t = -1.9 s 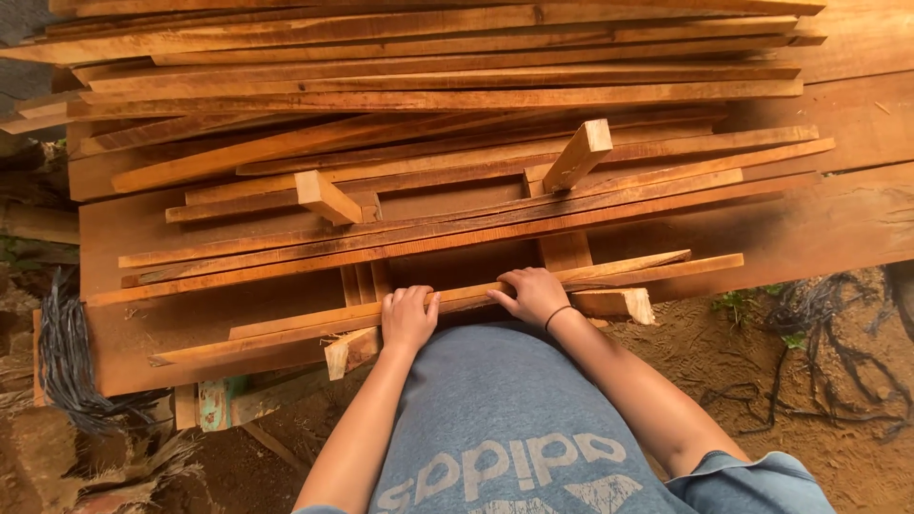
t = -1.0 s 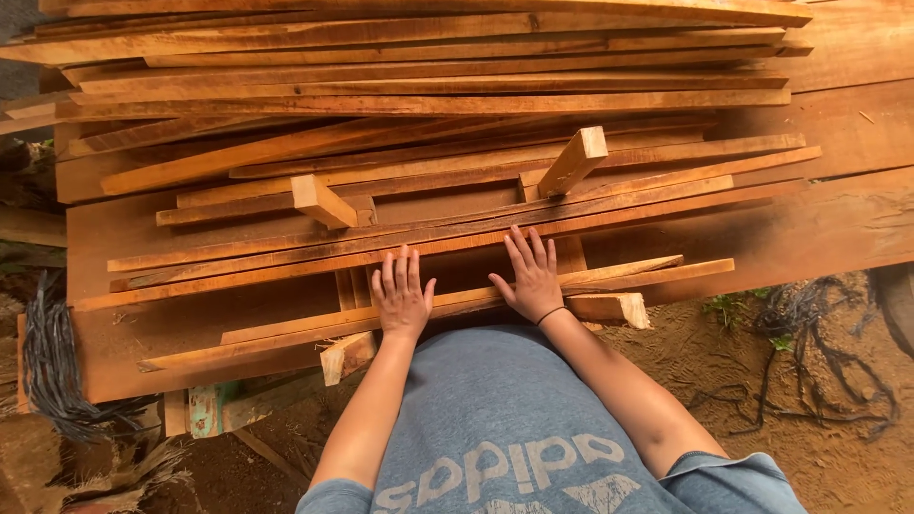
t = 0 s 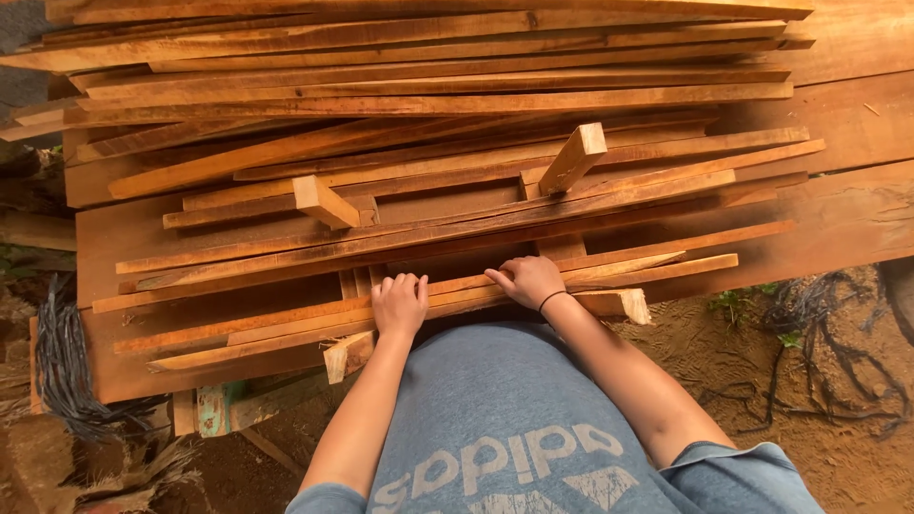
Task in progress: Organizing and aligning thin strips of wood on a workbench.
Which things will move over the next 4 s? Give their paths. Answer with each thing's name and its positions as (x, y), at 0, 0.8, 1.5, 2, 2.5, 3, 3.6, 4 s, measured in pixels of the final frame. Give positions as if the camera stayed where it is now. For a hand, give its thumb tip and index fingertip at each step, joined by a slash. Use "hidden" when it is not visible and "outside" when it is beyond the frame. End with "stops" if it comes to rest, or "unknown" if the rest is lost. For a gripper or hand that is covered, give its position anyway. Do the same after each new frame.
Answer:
reddish wood strip: (436, 250) (436, 250) (436, 250) (440, 264) (442, 274) (442, 277) (441, 264) (437, 270)
left hand: (425, 278)/(415, 288) (428, 289)/(418, 282) (428, 277)/(414, 253) (432, 282)/(410, 259) (433, 283)/(413, 267) (433, 283)/(414, 270) (425, 267)/(411, 263) (426, 272)/(412, 263)
right hand: (491, 274)/(505, 274) (490, 281)/(499, 266) (495, 272)/(512, 237) (496, 265)/(509, 242) (495, 269)/(507, 252) stops

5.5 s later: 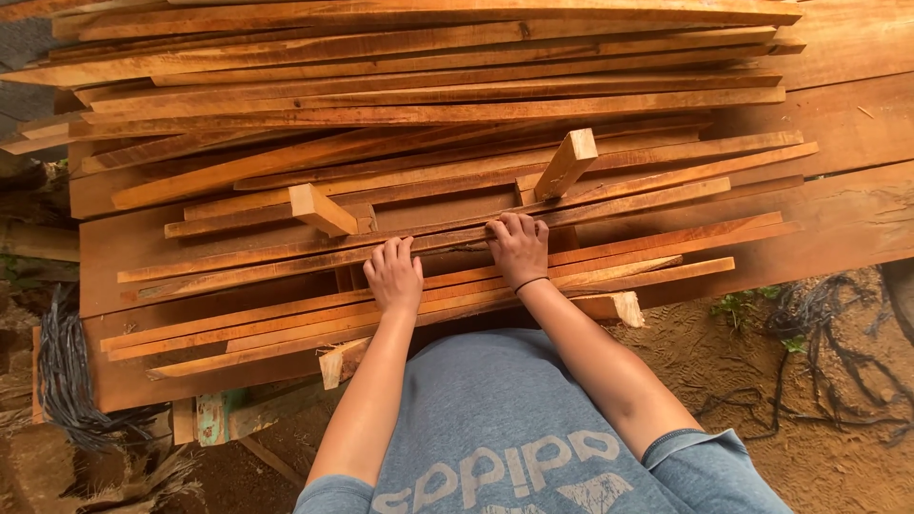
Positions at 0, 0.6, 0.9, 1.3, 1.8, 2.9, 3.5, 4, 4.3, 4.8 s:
pale wood strip with dark bark edge: (436, 241) (456, 299) (475, 306) (451, 312) (458, 303) (459, 308) (466, 305) (455, 313) (447, 311) (447, 311)
left hand: (416, 261)/(409, 242) (423, 315)/(421, 295) (426, 333)/(424, 310) (426, 333)/(424, 314) (426, 328)/(420, 307) (430, 327)/(430, 311) (439, 328)/(434, 307) (451, 327)/(445, 311) (431, 271)/(420, 264) (439, 279)/(410, 250)
right hand: (487, 243)/(490, 224) (508, 291)/(504, 271) (518, 310)/(516, 290) (517, 310)/(511, 294) (519, 310)/(512, 285) (513, 310)/(513, 297) (499, 316)/(498, 291) (491, 320)/(496, 301) (480, 264)/(486, 249) (473, 269)/(493, 238)

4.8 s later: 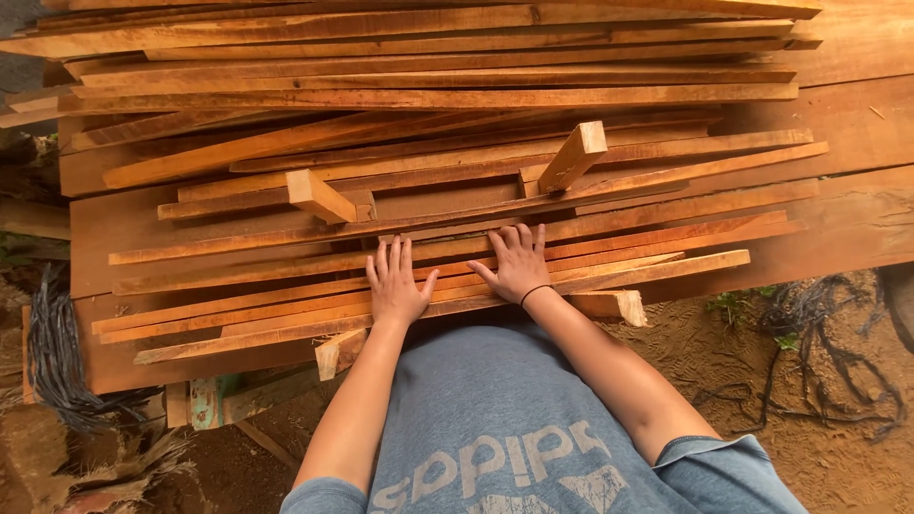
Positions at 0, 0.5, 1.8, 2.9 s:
long golden-brown wood strip: (464, 246) (462, 257) (466, 264) (472, 275)
left hand: (435, 273)/(407, 243) (434, 271)/(411, 254) (422, 269)/(416, 260) (427, 312)/(417, 293)
right hand: (470, 264)/(491, 233) (472, 266)/(493, 242) (475, 273)/(486, 254) (471, 284)/(489, 270)

